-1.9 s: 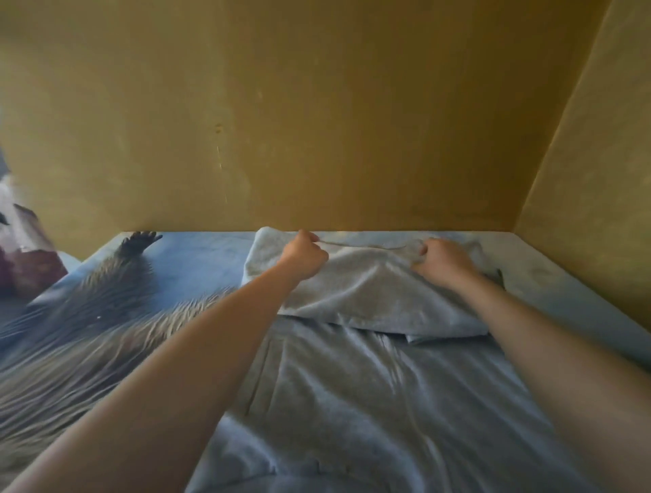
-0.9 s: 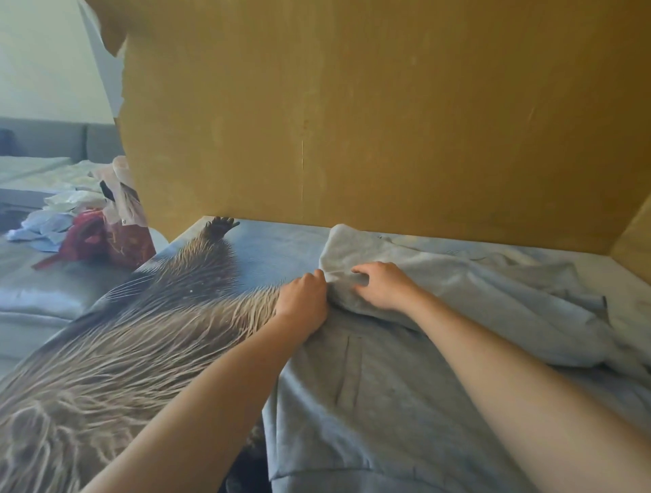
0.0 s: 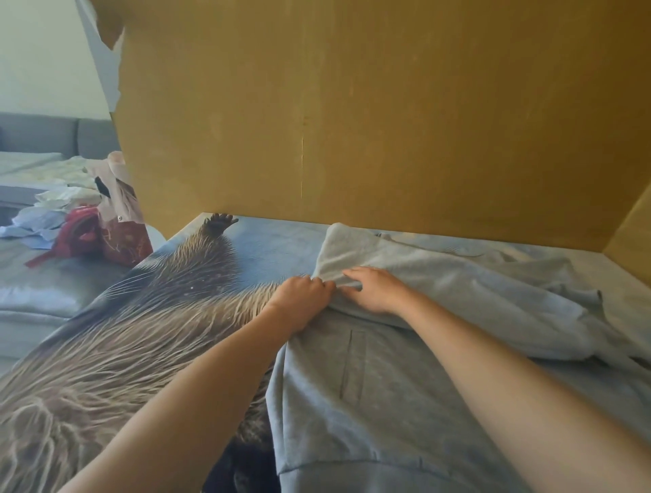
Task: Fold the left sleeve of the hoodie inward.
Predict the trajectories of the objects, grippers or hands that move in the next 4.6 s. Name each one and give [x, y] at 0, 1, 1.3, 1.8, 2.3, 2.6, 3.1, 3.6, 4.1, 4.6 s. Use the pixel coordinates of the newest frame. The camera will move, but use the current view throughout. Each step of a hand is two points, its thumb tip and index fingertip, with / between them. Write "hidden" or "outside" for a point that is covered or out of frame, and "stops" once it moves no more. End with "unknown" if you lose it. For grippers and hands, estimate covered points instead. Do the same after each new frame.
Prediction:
gray zip-up hoodie: [432, 356] [428, 350] [408, 346] [399, 343] [458, 346] [463, 353] [471, 371] [470, 370] [472, 360] [460, 347]
left hand: [314, 289]/[325, 281] [333, 282]/[331, 263] [346, 287]/[328, 259] [359, 295]/[328, 258] [389, 294]/[369, 262] [448, 310]/[431, 272] [512, 340]/[478, 291] [513, 340]/[478, 292] [492, 296]/[472, 283] [409, 265]/[397, 269]
right hand: [340, 287]/[347, 269] [347, 268]/[342, 255] [325, 255]/[326, 245] [316, 250]/[319, 242] [388, 270]/[390, 252] [449, 284]/[450, 265] [538, 297]/[549, 297] [549, 318]/[581, 327] [513, 272]/[519, 282] [392, 239]/[402, 252]

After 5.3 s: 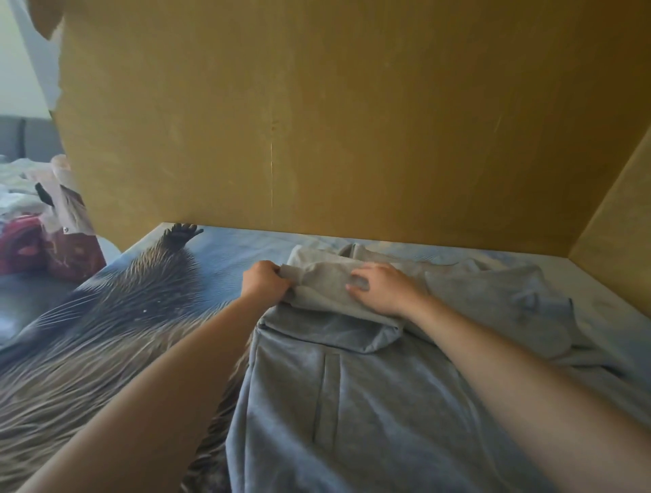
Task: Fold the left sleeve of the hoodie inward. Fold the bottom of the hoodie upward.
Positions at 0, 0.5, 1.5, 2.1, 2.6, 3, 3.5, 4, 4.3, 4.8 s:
gray zip-up hoodie: [417, 351] [419, 371] [450, 376] [458, 409] [474, 429] [482, 437] [490, 450] [474, 434] [477, 442] [481, 443]
left hand: [287, 279]/[284, 282] [333, 299]/[322, 291] [320, 333]/[303, 290] [291, 413]/[259, 356] [273, 468]/[257, 455] outside/[211, 475] [335, 469]/[315, 433] outside outside outside
right hand: [344, 284]/[352, 274] [338, 316]/[367, 278] [335, 327]/[347, 300] [301, 402]/[308, 362] [294, 439]/[305, 408] [294, 443]/[307, 401] [364, 447]/[364, 410] outside/[605, 487] outside outside

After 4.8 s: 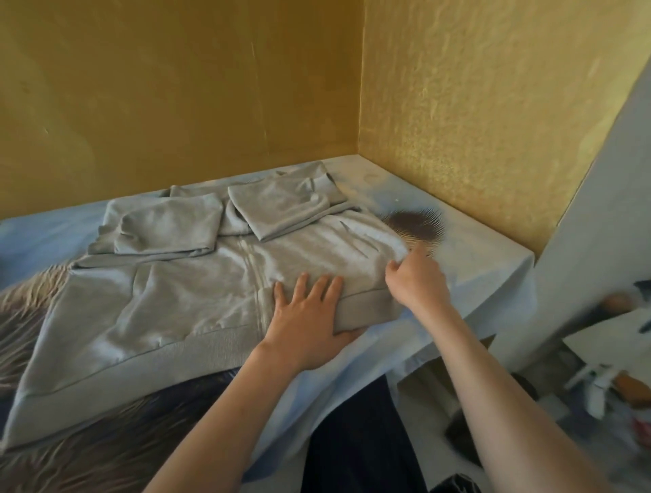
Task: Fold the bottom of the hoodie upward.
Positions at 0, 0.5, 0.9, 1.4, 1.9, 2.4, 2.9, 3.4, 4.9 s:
gray zip-up hoodie: [239, 266] [238, 262] [238, 259] [223, 256] [215, 254] [226, 252] [220, 251] [231, 245] [232, 230]
left hand: [366, 325]/[340, 273] [376, 300]/[360, 243] [321, 270]/[322, 249] [315, 258]/[300, 266] [293, 258]/[279, 218] [194, 256]/[193, 243] [233, 283]/[214, 284] [193, 246]/[180, 248] [150, 198]/[134, 224]
right hand: [396, 261]/[416, 252] [390, 232]/[380, 223] [364, 242]/[354, 218] [317, 243]/[319, 222] [305, 207]/[318, 201] [307, 202]/[325, 203] [308, 207]/[329, 208] [312, 201]/[329, 204] [324, 172]/[334, 183]

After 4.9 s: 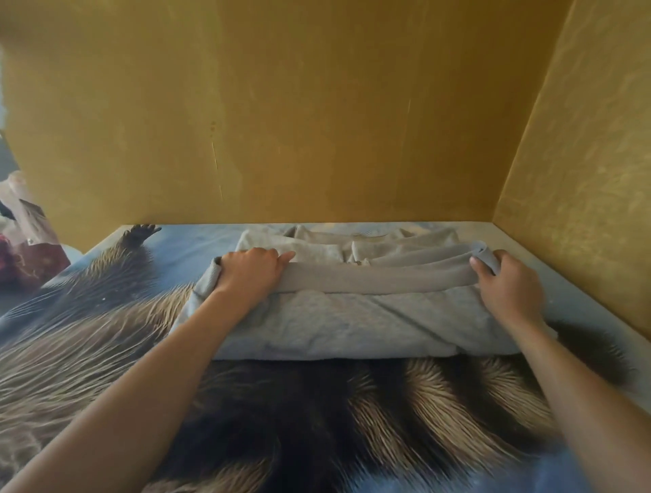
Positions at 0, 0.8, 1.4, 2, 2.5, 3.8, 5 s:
gray zip-up hoodie: [356, 300] [359, 267] [361, 271] [357, 280] [347, 274] [307, 274] [354, 273]
left hand: [289, 250]/[266, 270] [298, 199]/[278, 211] [301, 208]/[287, 210] [302, 225]/[285, 229] [265, 209]/[250, 216] [236, 247]/[225, 263] [247, 249]/[239, 238]
right hand: [475, 258]/[483, 272] [451, 208]/[462, 219] [439, 211]/[455, 227] [428, 223]/[447, 244] [423, 212]/[447, 213] [257, 215]/[251, 221] [279, 229]/[288, 229]

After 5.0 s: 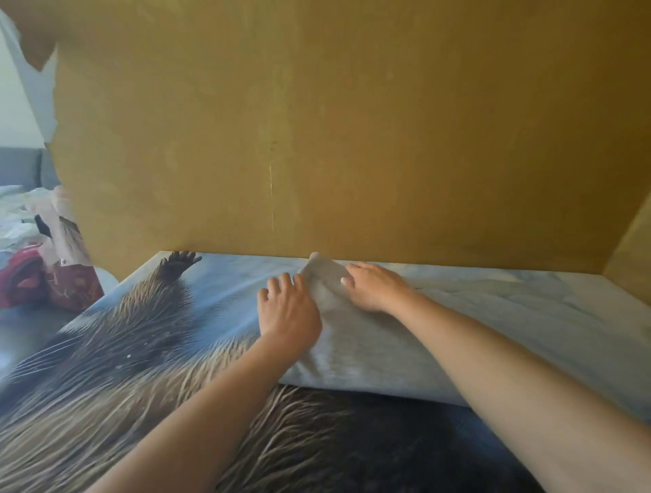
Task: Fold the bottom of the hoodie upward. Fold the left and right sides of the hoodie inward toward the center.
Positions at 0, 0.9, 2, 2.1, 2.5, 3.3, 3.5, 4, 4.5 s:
gray zip-up hoodie: [448, 346] [419, 330] [429, 335] [433, 333] [438, 342] [459, 344] [449, 341] [446, 337] [464, 338]
left hand: [308, 302]/[297, 285] [557, 324]/[523, 309] [595, 344]/[562, 310] [606, 344]/[574, 311] [637, 366]/[605, 331] [492, 317]/[469, 293] [471, 325]/[460, 300] [438, 311]/[423, 290] [324, 317]/[304, 299]
right hand: [345, 275]/[352, 272] [560, 297]/[559, 299] [594, 296]/[614, 323] [603, 301]/[621, 329] [650, 365]/outside [537, 321]/[542, 303] [473, 329]/[469, 306] [467, 324]/[463, 304] [397, 339]/[406, 311]

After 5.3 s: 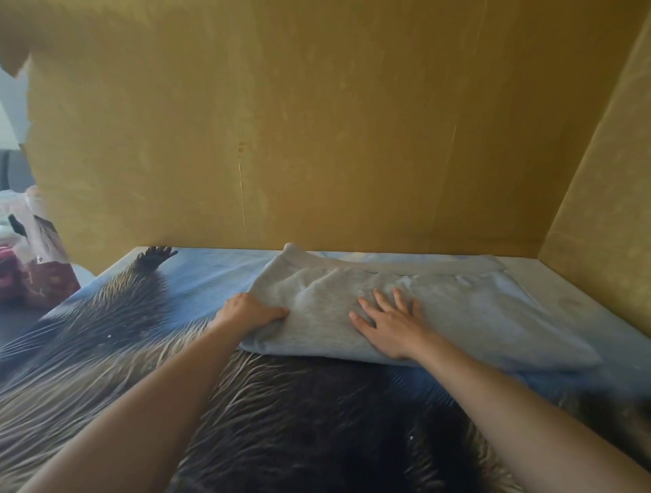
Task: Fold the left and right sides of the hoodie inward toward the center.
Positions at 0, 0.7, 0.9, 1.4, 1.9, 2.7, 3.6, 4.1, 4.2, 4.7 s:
gray zip-up hoodie: [407, 310] [434, 311] [441, 310] [450, 302] [450, 303] [460, 313] [454, 318] [455, 319] [455, 319] [481, 308]
left hand: [291, 308]/[249, 304] [308, 264]/[291, 267] [332, 248]/[315, 249] [386, 234]/[372, 238] [442, 224]/[427, 235] [449, 287]/[426, 262] [448, 293]/[415, 261] [457, 298]/[424, 260] [453, 286]/[422, 258] [477, 268]/[446, 246]
right hand: [352, 314]/[361, 293] [371, 324]/[375, 297] [379, 335]/[380, 302] [403, 338]/[397, 302] [437, 307]/[433, 288] [502, 266]/[482, 287] [464, 273]/[463, 241] [458, 279]/[465, 278] [466, 271]/[466, 270] [517, 253]/[517, 256]

